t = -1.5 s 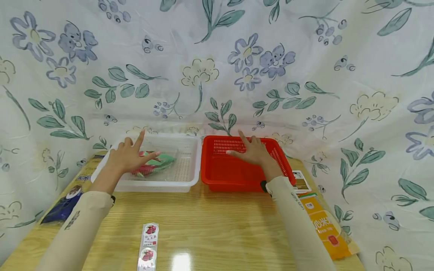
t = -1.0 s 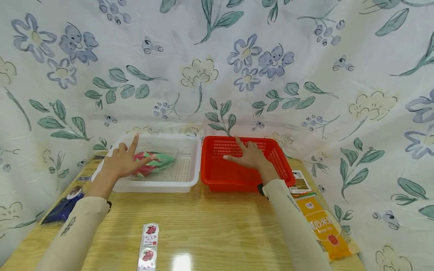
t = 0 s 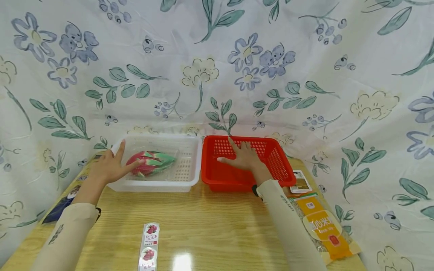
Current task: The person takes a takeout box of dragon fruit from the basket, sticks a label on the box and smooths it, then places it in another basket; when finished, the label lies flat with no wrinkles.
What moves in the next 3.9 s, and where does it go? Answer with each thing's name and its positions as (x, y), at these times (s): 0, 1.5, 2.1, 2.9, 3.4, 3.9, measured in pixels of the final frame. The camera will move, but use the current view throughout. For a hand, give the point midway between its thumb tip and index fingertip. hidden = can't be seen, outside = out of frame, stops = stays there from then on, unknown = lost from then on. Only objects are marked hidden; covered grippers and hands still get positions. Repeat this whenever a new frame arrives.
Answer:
left hand: (126, 151) (104, 166) stops
right hand: (220, 148) (205, 155) (198, 157) (184, 159) (175, 160) (170, 159)

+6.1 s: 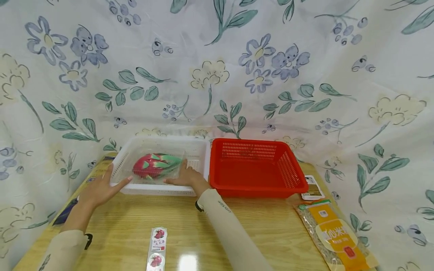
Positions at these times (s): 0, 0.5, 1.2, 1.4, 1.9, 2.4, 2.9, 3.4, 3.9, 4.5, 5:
clear plastic box of dragon fruit: (157, 163) (158, 162) (156, 161) (155, 161) (155, 160) (155, 160) (155, 159) (155, 157) (155, 156) (155, 154) (161, 152)
right hand: (171, 169) (169, 165) (168, 158) (167, 157) (165, 158) (166, 158) (166, 157) (167, 155) (169, 154) (170, 152) (176, 152)

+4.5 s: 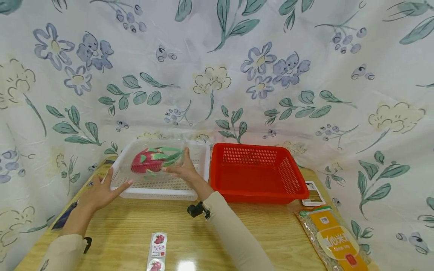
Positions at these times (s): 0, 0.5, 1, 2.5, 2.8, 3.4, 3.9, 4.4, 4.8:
clear plastic box of dragon fruit: (157, 157) (162, 156) (165, 156) (166, 157) (164, 156) (163, 156) (165, 157) (166, 158) (169, 160)
left hand: (113, 175) (114, 174) (120, 169) (134, 161) (135, 158) (135, 157) (138, 157) (141, 158) (142, 162)
right hand: (172, 156) (177, 156) (181, 156) (185, 157) (184, 156) (184, 158) (187, 158) (189, 159) (191, 159)

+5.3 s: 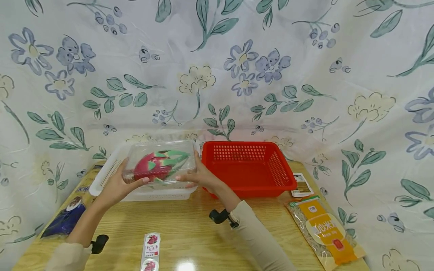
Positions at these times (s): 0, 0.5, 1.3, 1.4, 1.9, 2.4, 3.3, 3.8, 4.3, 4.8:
clear plastic box of dragon fruit: (160, 163) (164, 166) (168, 172) (168, 172) (171, 176) (176, 179) (182, 182) (184, 185) (188, 187) (191, 191)
left hand: (132, 167) (134, 171) (139, 178) (138, 178) (140, 182) (144, 186) (149, 188) (152, 190) (155, 192) (158, 195)
right hand: (182, 161) (186, 164) (191, 168) (192, 169) (194, 173) (199, 176) (204, 181) (206, 183) (211, 187) (213, 189)

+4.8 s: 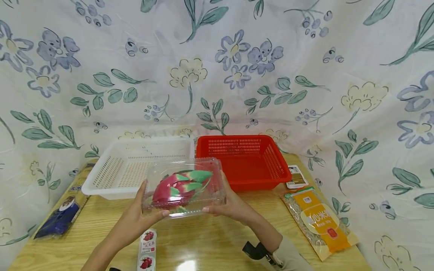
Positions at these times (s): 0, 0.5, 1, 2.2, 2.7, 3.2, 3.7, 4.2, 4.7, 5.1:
clear plastic box of dragon fruit: (184, 187) (186, 190) (189, 193) (193, 203) (194, 207) (194, 211) (193, 214) (193, 218) stops
left hand: (150, 193) (151, 196) (156, 199) (162, 208) (161, 210) (161, 214) (160, 219) (161, 222) stops
right hand: (207, 185) (208, 188) (212, 191) (217, 201) (219, 204) (218, 209) (217, 213) stops

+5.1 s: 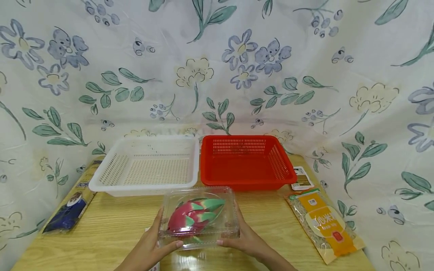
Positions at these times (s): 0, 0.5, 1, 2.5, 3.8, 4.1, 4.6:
strip of dragon fruit labels: (155, 267) (155, 267) (155, 267) (155, 267) (155, 267) (156, 240) (150, 241)
left hand: (167, 221) (168, 221) (168, 222) (170, 221) (154, 238) (148, 242) (142, 246)

